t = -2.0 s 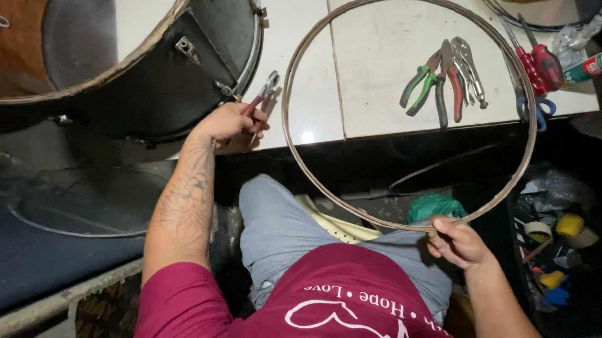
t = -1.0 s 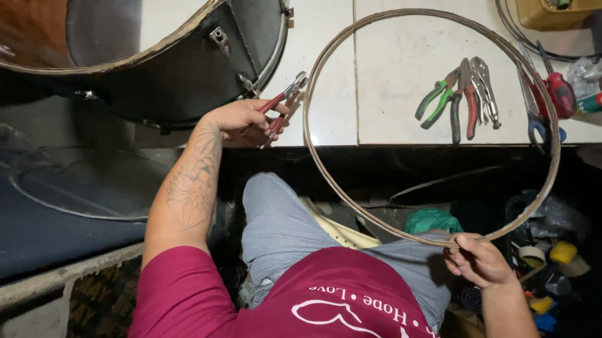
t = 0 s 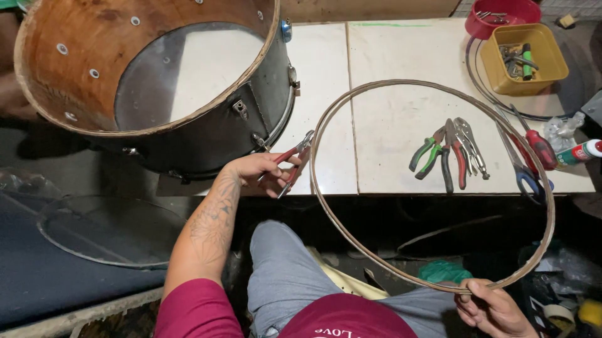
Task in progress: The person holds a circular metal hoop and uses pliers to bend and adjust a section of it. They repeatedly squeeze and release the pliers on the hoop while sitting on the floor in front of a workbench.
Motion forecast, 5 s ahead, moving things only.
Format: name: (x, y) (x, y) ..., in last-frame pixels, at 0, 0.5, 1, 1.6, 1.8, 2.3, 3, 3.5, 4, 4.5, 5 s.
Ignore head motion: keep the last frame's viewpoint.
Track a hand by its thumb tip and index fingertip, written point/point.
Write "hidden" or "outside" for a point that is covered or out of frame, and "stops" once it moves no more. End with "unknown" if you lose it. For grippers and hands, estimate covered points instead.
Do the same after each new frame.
large circular metal hoop: (433, 185) (432, 184) (430, 183) (431, 185) (431, 186) (434, 185) (430, 181) (423, 176) (411, 170) (405, 164) (392, 152)
red-handled slip-joint pliers: (295, 153) (298, 149) (296, 151) (298, 156) (299, 155) (298, 157) (296, 158) (277, 152) (343, 152) (368, 144) (368, 147)
left hand: (277, 178)/(299, 165) (270, 176)/(303, 160) (269, 175)/(296, 166) (269, 181)/(300, 167) (271, 180)/(302, 165) (272, 183)/(299, 171) (279, 186)/(293, 187) (274, 174)/(268, 174) (342, 176)/(334, 173) (374, 183)/(368, 171) (340, 247)/(333, 251)
right hand: (470, 284)/(470, 304) (474, 285)/(472, 306) (468, 286)/(468, 307) (472, 288)/(475, 309) (477, 292)/(475, 310) (477, 292)/(482, 313) (459, 285)/(468, 305) (439, 279)/(449, 294) (417, 270)/(419, 282) (408, 259)/(406, 270) (382, 247)/(378, 257)

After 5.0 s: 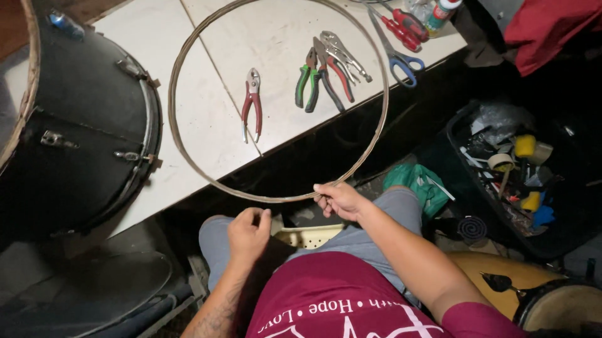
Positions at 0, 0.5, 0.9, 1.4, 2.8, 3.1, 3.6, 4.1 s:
large circular metal hoop: (278, 95) (273, 96) (269, 100) (267, 99) (271, 92) (273, 96) stops
blue-handled scissors: (396, 57) (396, 57) (396, 57) (392, 55) (377, 43) stops
left hand: (267, 210)/(263, 216) (297, 195)/(300, 206) (293, 198)/(298, 205) (293, 196)/(298, 203) (301, 192)/(306, 199) (302, 191)/(306, 197) (296, 189)/(306, 194) (301, 191)/(306, 190)
right hand: (314, 188)/(315, 198) (305, 188)/(304, 200) (387, 141)/(383, 145) (408, 79)/(411, 76) (350, 190)/(348, 188) (332, 187)/(327, 183) (340, 170)/(335, 167) (340, 172)/(338, 168)

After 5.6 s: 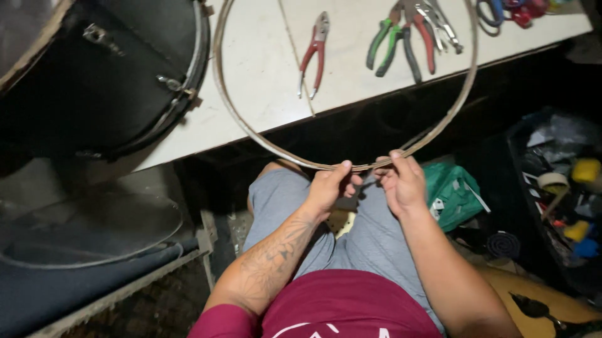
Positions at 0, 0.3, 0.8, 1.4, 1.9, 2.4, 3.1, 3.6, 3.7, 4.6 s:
left hand: (350, 163)/(359, 178) (349, 163)/(357, 176) (354, 179)/(356, 176) (347, 160)/(350, 170) (339, 155)/(339, 162) (345, 156)/(344, 164) (350, 166)/(348, 177) (350, 166)/(348, 176) (351, 166)/(349, 175) (352, 165)/(352, 173)
right hand: (394, 153)/(392, 153) (393, 154)/(390, 153) (382, 169)/(377, 159) (348, 159)/(336, 160) (352, 160)/(334, 173) (344, 164)/(331, 171) (342, 167)/(339, 175) (340, 172)/(338, 176) stops

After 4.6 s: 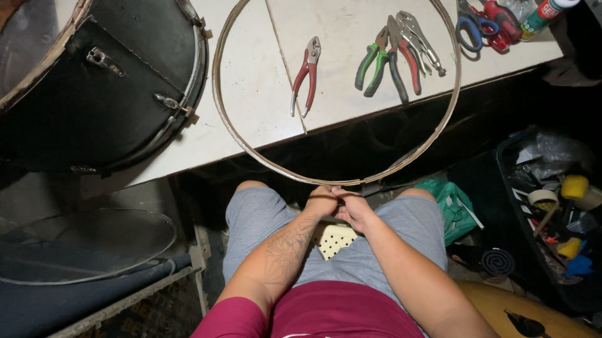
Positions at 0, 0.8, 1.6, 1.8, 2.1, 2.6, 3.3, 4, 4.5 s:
large circular metal hoop: (337, 71) (337, 71) (336, 72) (336, 73) (336, 64) (330, 55) (320, 9) (314, 10) (307, 47)
left hand: (343, 179)/(343, 187) (345, 178)/(346, 185) (337, 190)/(341, 190) (337, 195)/(342, 194) (344, 199)/(345, 194) (295, 139)/(293, 133) (286, 129)/(284, 121) (285, 120)/(279, 107) (260, 93)/(250, 83)
right hand: (330, 188)/(329, 193) (331, 187)/(329, 192) (364, 187)/(364, 185) (363, 189)/(362, 187) (364, 192)/(359, 188) (368, 182)/(363, 184) (362, 140)/(358, 143) (363, 131)/(360, 137) (434, 116)/(448, 95)

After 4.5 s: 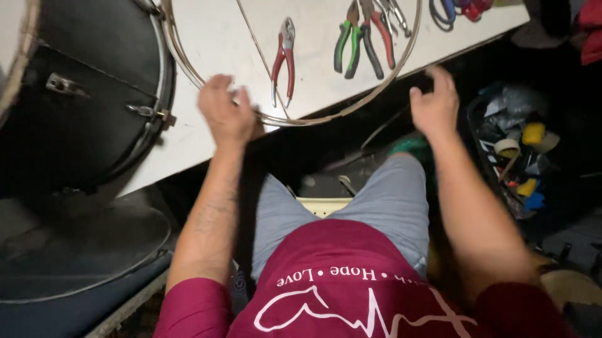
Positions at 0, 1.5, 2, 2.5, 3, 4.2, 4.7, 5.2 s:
left hand: (243, 87)/(231, 78) (220, 99)/(208, 88) (213, 98)/(204, 88) (217, 96)/(203, 86) (220, 90)/(198, 79) (209, 96)/(190, 90) stops
right hand: (415, 90)/(427, 69) (421, 79)/(439, 68) (422, 79)/(432, 67) (425, 79)/(430, 70) (418, 68)/(424, 68) (424, 80)/(421, 61) outside outside

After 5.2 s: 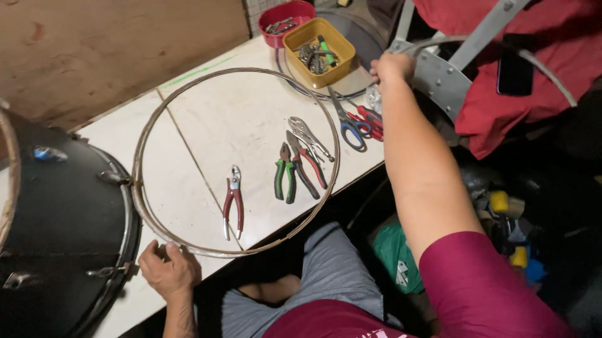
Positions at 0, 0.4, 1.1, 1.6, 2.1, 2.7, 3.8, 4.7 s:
curved silver metal strip: (497, 44) (407, 18) (403, 27) hidden hidden hidden hidden hidden
right hand: (385, 58)/(375, 62) (373, 49)/(366, 61) (364, 49)/(362, 57) (354, 154)/(353, 153) (351, 178)/(351, 169) (352, 185)/(348, 176) stops

